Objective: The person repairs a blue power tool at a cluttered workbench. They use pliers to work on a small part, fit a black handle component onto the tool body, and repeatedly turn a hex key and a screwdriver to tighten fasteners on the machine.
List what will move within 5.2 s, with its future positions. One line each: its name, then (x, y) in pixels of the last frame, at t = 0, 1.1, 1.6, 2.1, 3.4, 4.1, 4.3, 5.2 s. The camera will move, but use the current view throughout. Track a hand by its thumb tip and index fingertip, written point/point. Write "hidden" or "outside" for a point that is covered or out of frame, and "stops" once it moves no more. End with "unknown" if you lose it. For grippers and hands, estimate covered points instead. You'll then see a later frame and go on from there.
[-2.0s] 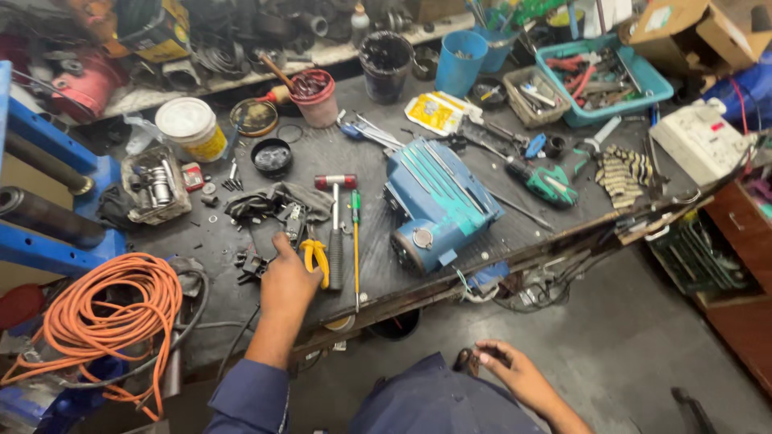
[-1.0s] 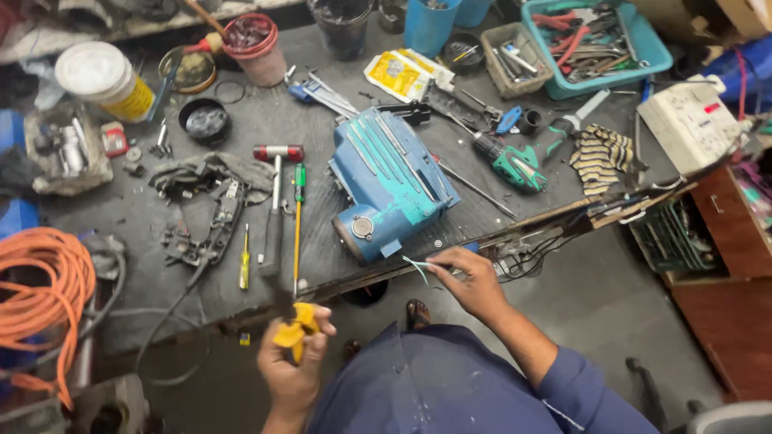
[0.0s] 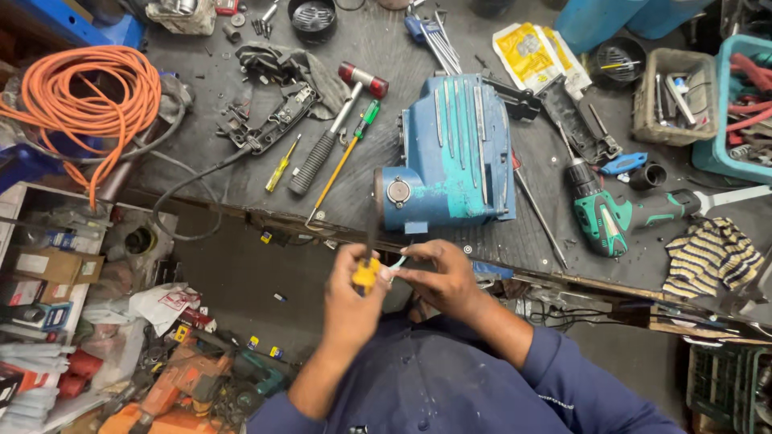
yellow-handled long-nose pliers: (367, 269) (369, 339) (303, 304) (345, 278) (332, 280) (359, 273) (366, 269) (365, 268)
light blue motor wires: (397, 263) (395, 274) (390, 251) (377, 261) (378, 264) (382, 263) (382, 263) hidden
left hand: (385, 271)/(371, 256) (384, 337)/(373, 313) (325, 321)/(317, 286) (358, 274)/(346, 258) (352, 267)/(345, 276) (350, 271)/(340, 241) (355, 258)/(355, 236) (362, 260)/(356, 249)
right hand: (406, 280)/(405, 273) (405, 285)/(398, 278) (389, 268)/(386, 259) (383, 273)/(381, 262) (390, 273)/(383, 263) (392, 273)/(387, 266) (393, 275)/(388, 268) (391, 271)/(392, 262)

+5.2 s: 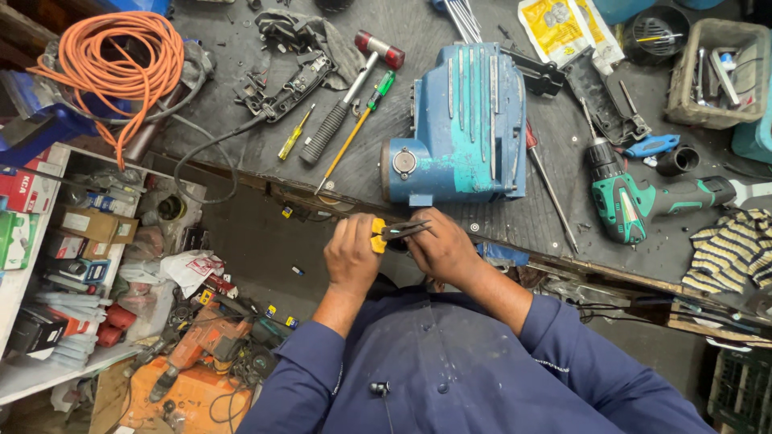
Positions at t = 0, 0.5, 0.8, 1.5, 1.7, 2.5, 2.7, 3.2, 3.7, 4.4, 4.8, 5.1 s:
yellow-handled long-nose pliers: (380, 235) (382, 249) (380, 248) (382, 246) (385, 248) (388, 252) (388, 252) (351, 260) (369, 237) (382, 245) (373, 247) (363, 268)
light blue motor wires: hidden hidden hidden (392, 241) (392, 241) (395, 243) (395, 244) (394, 257) (384, 236) (387, 230) (402, 245) (412, 256)
left hand: (378, 227)/(372, 215) (391, 260)/(389, 250) (389, 251)/(385, 243) (396, 247)/(389, 239) (397, 250)/(390, 241) (402, 260)/(398, 243) (403, 258)/(398, 242) (362, 260)/(345, 239) (365, 235)/(355, 210) (389, 248)/(382, 235) (390, 239)/(389, 235) (378, 274)/(379, 259)
right hand: (406, 239)/(407, 230) (387, 263)/(407, 239) (395, 251)/(406, 242) (396, 250)/(401, 243) (396, 253)/(402, 246) (398, 256)/(408, 254) (397, 254)/(406, 254) (393, 260)/(394, 249) (396, 245)/(389, 232) (386, 255)/(403, 243) (381, 253)/(413, 251) (406, 269)/(414, 239)

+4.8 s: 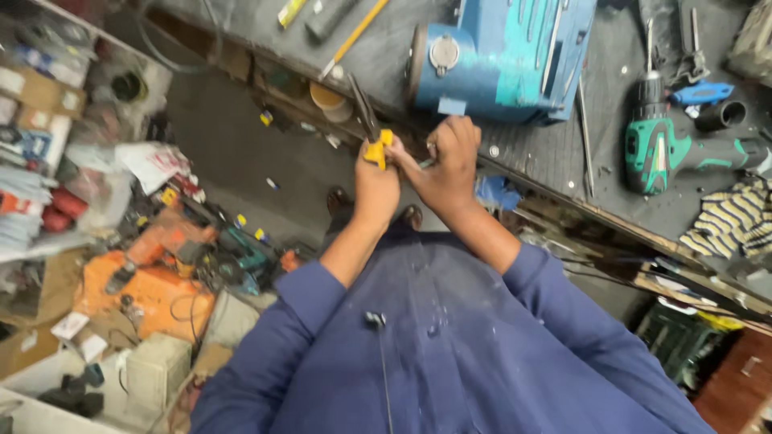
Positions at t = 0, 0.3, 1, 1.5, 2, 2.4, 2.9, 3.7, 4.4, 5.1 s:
yellow-handled long-nose pliers: (379, 145) (362, 168) (381, 158) (359, 142) (271, 71) (245, 75) (273, 89) (265, 124) (350, 135) (368, 148)
light blue motor wires: (417, 141) (428, 153) (426, 147) (409, 118) (290, 73) (295, 84) (300, 97) (356, 142) (363, 132) (386, 131)
left hand: (398, 138)/(397, 134) (377, 176)/(380, 162) (410, 161)/(399, 161) (379, 148)/(380, 154) (271, 83)/(260, 25) (246, 82)/(241, 43) (274, 95)/(272, 57) (275, 121)/(298, 127) (350, 138)/(344, 100) (379, 154)/(376, 139)
right hand: (391, 148)/(429, 149) (417, 168)/(435, 133) (433, 178)/(410, 186) (393, 152)/(395, 144) (304, 95)/(306, 79) (282, 96)/(288, 88) (309, 112)/(314, 105) (366, 151)/(368, 137) (381, 145)/(378, 132) (370, 155)/(399, 138)

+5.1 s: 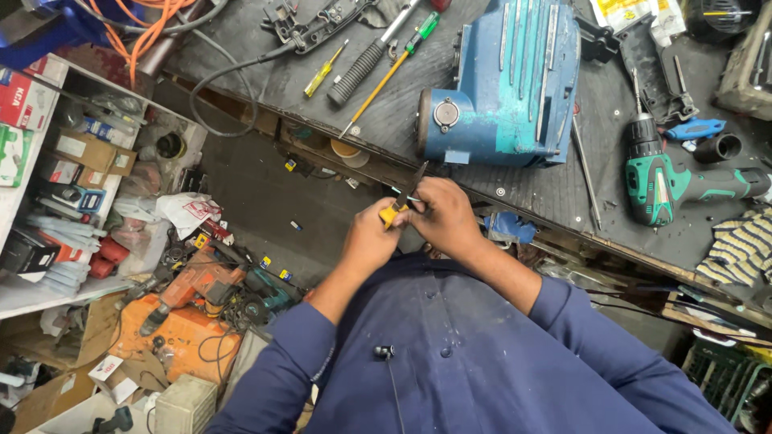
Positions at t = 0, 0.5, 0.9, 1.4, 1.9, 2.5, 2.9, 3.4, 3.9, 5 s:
yellow-handled long-nose pliers: (393, 212) (370, 209) (392, 196) (396, 200) (386, 203) (388, 189) (392, 183) (383, 170) (373, 173) (306, 205)
light blue motor wires: (409, 199) (405, 197) (404, 200) (404, 193) (403, 187) (408, 177) (408, 172) (408, 160) (392, 162) (443, 162)
left hand: (403, 217)/(400, 204) (385, 206)/(368, 187) (399, 195)/(400, 166) (412, 199)/(405, 188) (392, 210)/(389, 193) (402, 189)/(390, 178) (405, 186)/(399, 175) (392, 174)/(384, 156) (392, 176)/(384, 161) (318, 206)/(318, 199)
right hand: (395, 220)/(421, 205) (405, 211)/(418, 207) (415, 208)/(410, 202) (411, 207)/(411, 209) (387, 219)/(411, 202) (402, 191)/(430, 196) (407, 186)/(433, 192) (398, 176)/(433, 185) (393, 172)/(416, 180) (464, 214)/(469, 188)

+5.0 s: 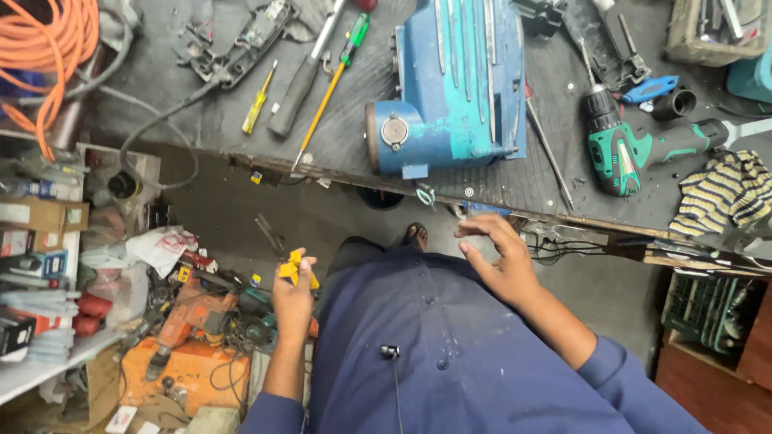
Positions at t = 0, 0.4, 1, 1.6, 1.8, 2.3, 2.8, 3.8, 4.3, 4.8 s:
yellow-handled long-nose pliers: (293, 265) (219, 166) (128, 78) (123, 64) stops
light blue motor wires: (426, 195) (401, 201) (375, 206) (356, 224) (354, 226) (350, 199) (397, 210) stops
black tool handle with power cord: (251, 46) (251, 46) (251, 46) (251, 46) (251, 46) (251, 46) (246, 64) (291, 200) (305, 222) (298, 201)
left hand: (305, 255)/(303, 246) (219, 175)/(187, 152) (84, 91)/(9, 31) (183, 181)/(184, 154) (225, 225)/(242, 203) (242, 220)/(246, 215) (138, 72)/outside (109, 191)/(78, 106) (119, 242)/(185, 181) (45, 230)/(171, 202)
right hand: (457, 245)/(458, 219) (391, 209)/(393, 191) (321, 190)/(329, 180) (303, 242)/(309, 232) (297, 251)/(304, 243) (322, 256)/(321, 249) (371, 237)/(358, 246) (281, 253)/(293, 233) (184, 226)/(209, 177) (239, 210)/(256, 196)

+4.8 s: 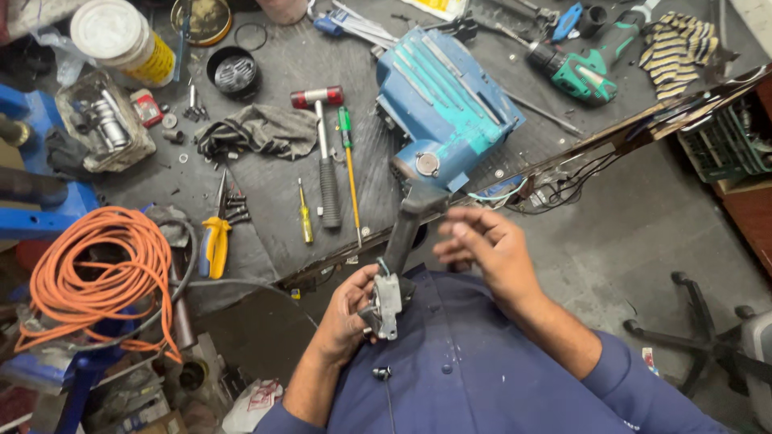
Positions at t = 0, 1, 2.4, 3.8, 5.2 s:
light blue motor wires: (497, 197) (497, 197) (497, 197) (528, 201) (498, 194)
black tool handle with power cord: (398, 253) (481, 251) (639, 128) (607, 158) (584, 167)
left hand: (362, 322)/(387, 270) (441, 311)/(417, 243) (608, 176)/(593, 117) (542, 158)/(532, 155) (537, 172)/(531, 172)
right hand: (457, 231)/(450, 219) (515, 216)/(505, 199) (674, 100)/(621, 111) (631, 150)/(612, 132) (588, 128)/(572, 133)

